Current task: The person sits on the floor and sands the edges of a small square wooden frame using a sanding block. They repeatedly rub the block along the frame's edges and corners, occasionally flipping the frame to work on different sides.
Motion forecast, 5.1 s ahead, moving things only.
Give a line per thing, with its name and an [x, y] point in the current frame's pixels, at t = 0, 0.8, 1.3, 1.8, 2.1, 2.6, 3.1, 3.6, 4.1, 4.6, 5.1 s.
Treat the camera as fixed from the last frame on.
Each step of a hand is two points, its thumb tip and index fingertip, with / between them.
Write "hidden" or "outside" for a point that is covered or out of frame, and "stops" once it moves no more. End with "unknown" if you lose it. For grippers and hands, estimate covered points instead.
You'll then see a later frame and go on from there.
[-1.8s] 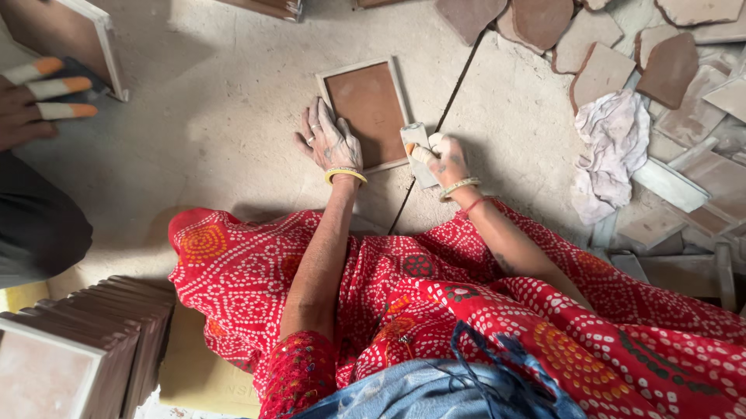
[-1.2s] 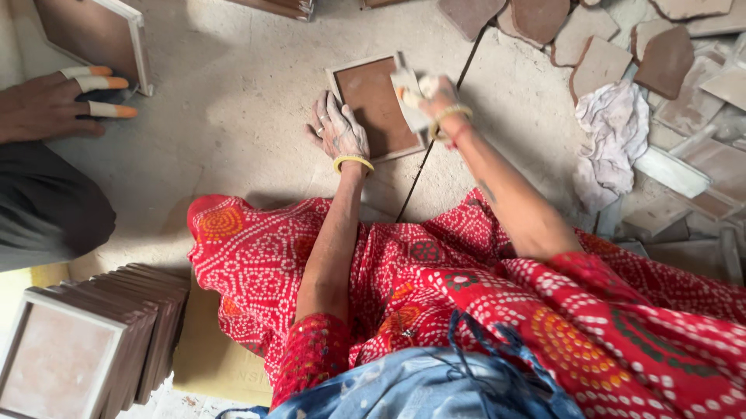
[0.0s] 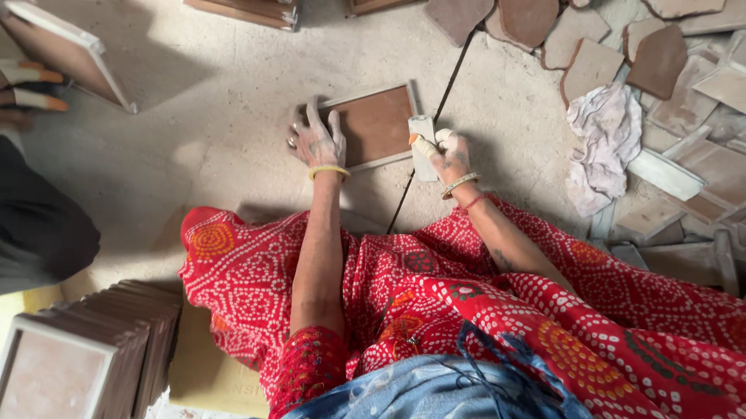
folded sandpaper block: [423, 147] [406, 93] [407, 82] [428, 162] [428, 159] [417, 100] [431, 143] [400, 124] [397, 120] [417, 161] [400, 135]
left hand: [333, 112]/[310, 96] [332, 117]/[320, 103] [329, 112]/[320, 97] [331, 103]/[312, 90] [335, 94]/[319, 76] [336, 82]/[333, 72] [347, 80]/[342, 69] [356, 83]/[349, 74] [357, 86]/[351, 79] [353, 85]/[349, 77] [352, 91]/[346, 84]
right hand: [416, 140]/[430, 139] [412, 91]/[424, 70] [407, 74]/[420, 56] [418, 161]/[428, 159] [423, 159]/[429, 155] [408, 108]/[417, 106] [422, 149]/[424, 125] [390, 118]/[403, 136] [391, 124]/[401, 139] [401, 159]/[403, 154] [391, 128]/[400, 132]

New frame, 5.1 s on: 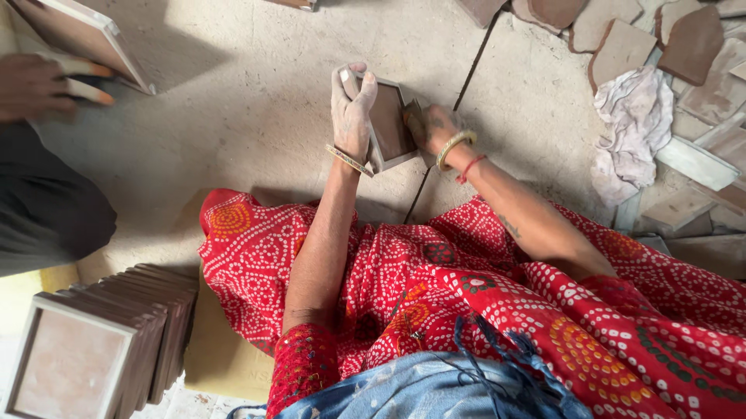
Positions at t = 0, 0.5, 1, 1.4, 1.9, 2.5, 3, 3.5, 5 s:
folded sandpaper block: [415, 123] [408, 106] [428, 145] [412, 106] [445, 81] [448, 114] [446, 127] [432, 81] [441, 87]
left hand: [370, 75]/[364, 68] [372, 75]/[364, 69] [371, 74]/[364, 65] [370, 75]/[363, 69] [368, 74]/[361, 65] [374, 97]/[361, 71] [371, 106]/[357, 74] [364, 105]/[351, 72] [372, 103]/[360, 69]
right hand: [407, 116]/[415, 120] [400, 91]/[417, 115] [419, 138]/[416, 136] [421, 85]/[415, 101] [415, 96]/[426, 103] [424, 124]/[430, 122] [418, 137]/[422, 131] [401, 98]/[414, 96] [409, 98]/[413, 91]

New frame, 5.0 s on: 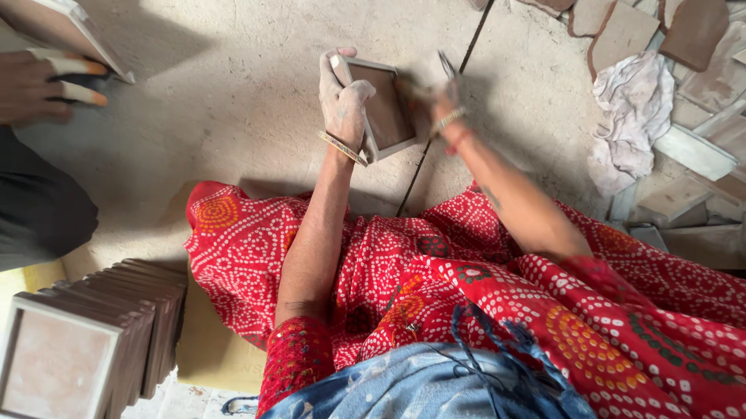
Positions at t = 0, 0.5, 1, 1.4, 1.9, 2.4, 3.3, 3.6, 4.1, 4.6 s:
small brown frame with pale edges: [379, 105] [372, 101] [380, 119] [383, 125] [388, 128] [389, 124] [386, 126] [386, 125] stops
folded sandpaper block: [436, 72] [449, 86] [439, 99] [430, 105] [429, 73] [449, 95] [421, 64] [436, 128] [439, 129] [434, 144]
left hand: [363, 90]/[351, 54] [348, 71]/[339, 54] [374, 75]/[344, 50] [377, 75]/[361, 53] [379, 80]/[362, 58] [381, 80]/[363, 57] [375, 78]/[357, 56] stops
right hand: [403, 84]/[407, 76] [422, 96]/[425, 92] [405, 113]/[417, 117] [399, 116]/[407, 113] [395, 91]/[404, 89] [413, 107]/[421, 106] [391, 83]/[401, 87] [409, 136]/[418, 143] [413, 133]/[401, 125] [407, 146]/[417, 155]

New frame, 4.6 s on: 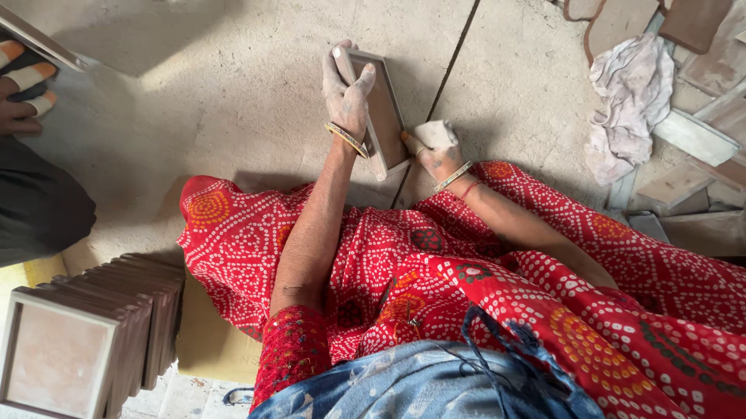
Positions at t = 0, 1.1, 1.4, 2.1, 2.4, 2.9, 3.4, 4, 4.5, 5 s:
small brown frame with pale edges: [378, 112] [383, 108] [385, 110] [381, 110] [329, 58] [350, 95] [368, 107] stops
folded sandpaper block: [431, 135] [420, 70] [441, 142] [440, 114] [473, 87] [455, 103] [437, 101] [425, 80] [419, 85] [419, 81]
left hand: [368, 71]/[347, 43] [369, 62]/[348, 36] [376, 66]/[356, 40] [363, 48]/[352, 36] [325, 76]/[291, 47] [316, 79]/[311, 45] [354, 86]/[345, 55] [348, 91]/[340, 57] [349, 92]/[339, 59] [340, 88]/[329, 59]
right hand: [404, 138]/[414, 146] [389, 80]/[404, 71] [415, 148]/[417, 156] [407, 128]/[418, 133] [434, 95]/[440, 101] [423, 112]/[429, 113] [402, 115]/[413, 123] [392, 89]/[398, 90] [387, 86]/[390, 85] [388, 94]/[397, 96]

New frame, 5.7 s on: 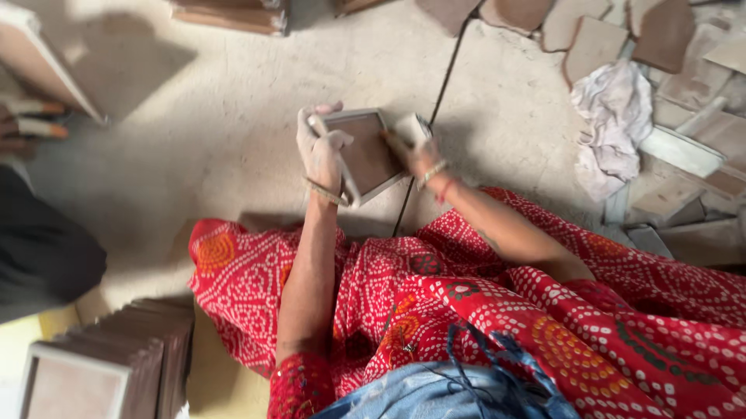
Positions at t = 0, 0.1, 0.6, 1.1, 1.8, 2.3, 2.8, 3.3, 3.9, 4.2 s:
folded sandpaper block: [410, 130] [419, 151] [407, 136] [396, 115] [428, 138] [455, 115] [426, 141] [416, 125] [431, 147] [409, 104]
left hand: [341, 139]/[328, 111] [344, 140]/[328, 111] [336, 137]/[321, 110] [333, 134]/[317, 108] [337, 117]/[327, 101] [355, 130]/[326, 112] [356, 128]/[329, 94] [359, 131]/[334, 93] stops
right hand: [388, 137]/[393, 137] [393, 154]/[398, 155] [406, 158]/[382, 137] [388, 129]/[376, 117] [396, 146]/[409, 147] [420, 114]/[426, 124] [394, 149]/[399, 150] [395, 130]/[390, 121] [403, 151]/[403, 149] [386, 126]/[391, 124]

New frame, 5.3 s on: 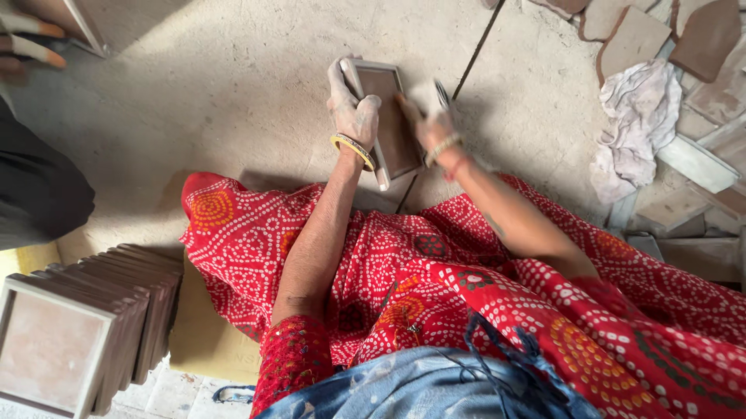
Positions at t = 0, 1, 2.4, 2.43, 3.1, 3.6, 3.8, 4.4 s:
small brown frame with pale edges: [386, 120] [375, 109] [368, 101] [368, 102] [380, 98] [387, 98] [384, 99] [395, 120]
folded sandpaper block: [431, 99] [440, 120] [431, 89] [431, 94] [475, 76] [429, 104] [442, 88] [367, 116]
left hand: [370, 99]/[348, 55] [363, 68]/[342, 43] [356, 89]/[336, 40] [356, 90]/[337, 41] [364, 95]/[361, 57] [365, 109]/[368, 85] [364, 110]/[366, 87] [370, 113]/[370, 104]
right hand: [417, 113]/[406, 99] [413, 119]/[416, 131] [400, 84]/[408, 84] [402, 86]/[408, 88] [444, 92]/[448, 88] [457, 114]/[456, 76] [449, 102]/[439, 67] [357, 110]/[383, 49]

